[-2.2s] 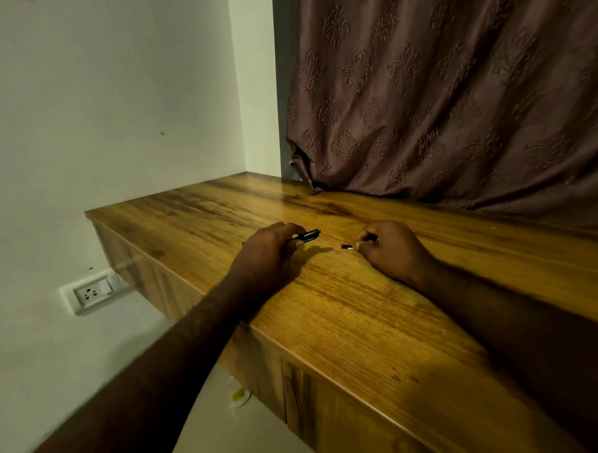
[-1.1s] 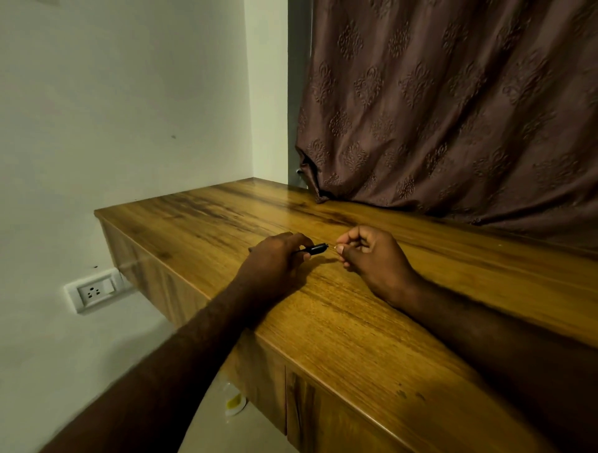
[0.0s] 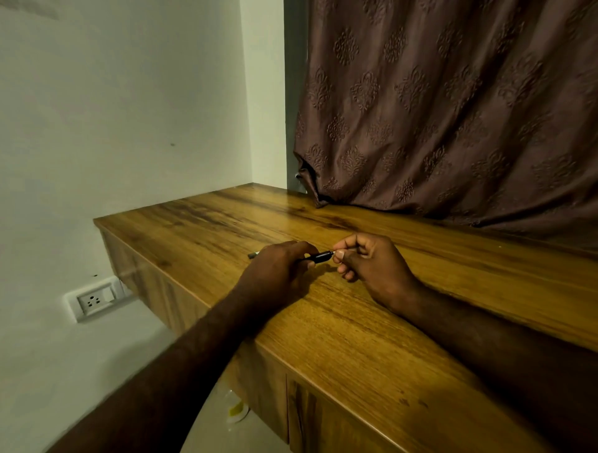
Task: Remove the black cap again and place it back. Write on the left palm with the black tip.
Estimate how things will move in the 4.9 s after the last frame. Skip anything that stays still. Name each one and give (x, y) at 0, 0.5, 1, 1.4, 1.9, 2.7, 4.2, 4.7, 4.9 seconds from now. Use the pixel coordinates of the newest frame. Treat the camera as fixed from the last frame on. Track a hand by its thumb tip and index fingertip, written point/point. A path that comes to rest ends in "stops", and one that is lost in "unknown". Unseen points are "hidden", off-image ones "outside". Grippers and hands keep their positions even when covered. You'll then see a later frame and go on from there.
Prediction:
black pen: (309, 258) (310, 257) (309, 258) (308, 256) (307, 257) (308, 258) (314, 226) (328, 230) (359, 201)
small black cap: (348, 261) (348, 261) (348, 261) (348, 261) (344, 258) (337, 253) (336, 195) hidden hidden
left hand: (313, 263)/(320, 255) (313, 261)/(319, 253) (321, 262)/(322, 255) (313, 258)/(318, 248) (311, 260)/(316, 250) (315, 261)/(319, 254) (307, 254)/(304, 248) (297, 251)/(297, 252) (283, 236)/(295, 244)
right hand: (339, 252)/(332, 250) (337, 250)/(332, 251) (335, 249)/(334, 256) (363, 234)/(362, 241) (341, 265)/(342, 266) (342, 253)/(335, 249) (316, 216)/(338, 187) (341, 199)/(337, 200) (395, 162)/(372, 178)

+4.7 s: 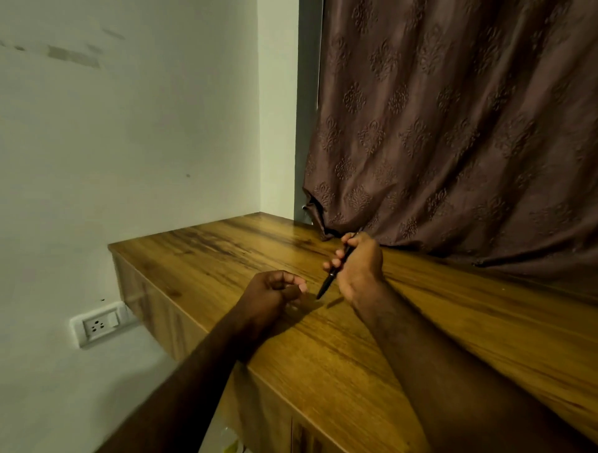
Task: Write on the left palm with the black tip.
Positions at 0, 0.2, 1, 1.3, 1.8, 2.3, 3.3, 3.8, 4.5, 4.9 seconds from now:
black pen: (335, 269) (366, 242) (357, 247) (346, 245) (355, 249) (353, 250) (351, 251) (351, 253) (351, 252) (347, 244)
left hand: (304, 288)/(305, 289) (292, 273)/(303, 281) (291, 263)/(327, 287) stops
right hand: (349, 239)/(344, 241) (400, 208)/(378, 222) (385, 209)/(366, 227) (366, 200)/(351, 223) (378, 207)/(361, 228) (378, 210)/(361, 228) (374, 210)/(358, 229) (374, 213)/(360, 230) (374, 213)/(360, 230) (362, 200)/(347, 224)

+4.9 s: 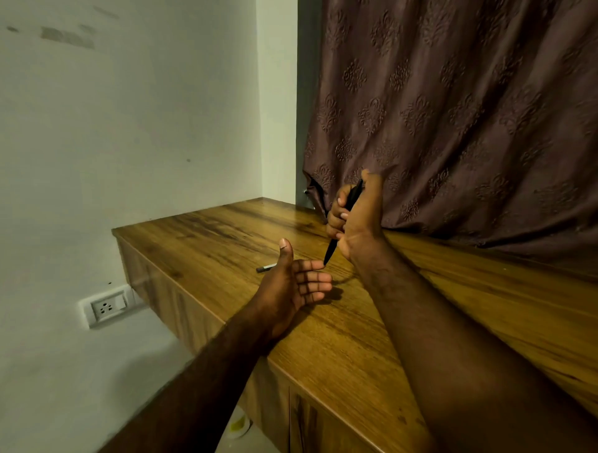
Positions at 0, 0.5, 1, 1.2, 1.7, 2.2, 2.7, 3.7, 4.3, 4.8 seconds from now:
left hand: (286, 239)/(325, 267) (286, 240)/(326, 268) (287, 239)/(325, 267) (287, 239)/(324, 266) (288, 242)/(323, 268) (291, 244)/(324, 268) (299, 250)/(323, 268) (321, 279)/(330, 270) (322, 277)/(328, 269) (323, 274)/(330, 268)
right hand: (360, 177)/(344, 201) (361, 176)/(345, 200) (356, 176)/(343, 200) (358, 179)/(345, 201) (358, 181)/(344, 203) (359, 181)/(344, 203) (368, 187)/(349, 203) stops

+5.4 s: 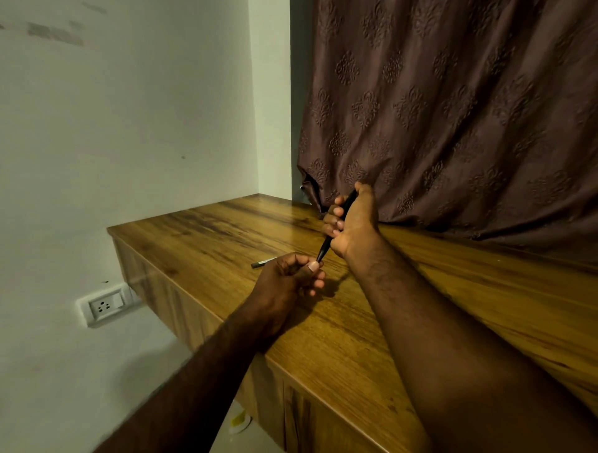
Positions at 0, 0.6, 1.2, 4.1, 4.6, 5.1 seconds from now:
black pen: (337, 225) (340, 226) (340, 225) hidden hidden (368, 245)
left hand: (317, 265)/(323, 264) (320, 274)/(325, 264) (319, 272)/(323, 265) (331, 282)/(342, 277) (327, 280)/(340, 272) (328, 280)/(336, 266)

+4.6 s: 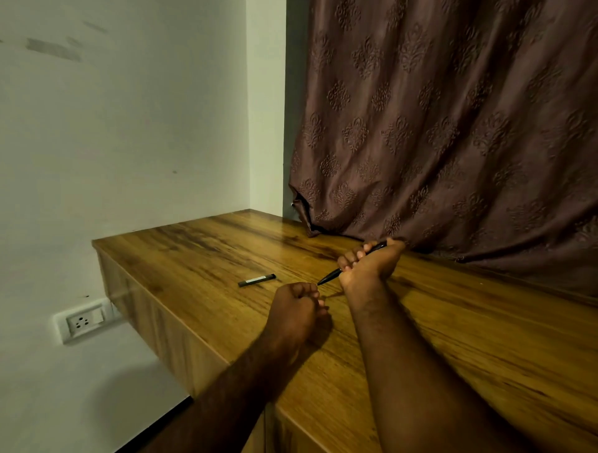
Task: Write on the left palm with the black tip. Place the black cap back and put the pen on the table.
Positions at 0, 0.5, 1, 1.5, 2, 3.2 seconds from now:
black pen: hidden (354, 266) (354, 267) (335, 268) (288, 269) (271, 287)
left hand: (314, 302)/(327, 294) (314, 302)/(323, 288) (316, 301)/(325, 289) (315, 294)/(317, 287) (254, 276)/(257, 283) (242, 270)/(241, 280)

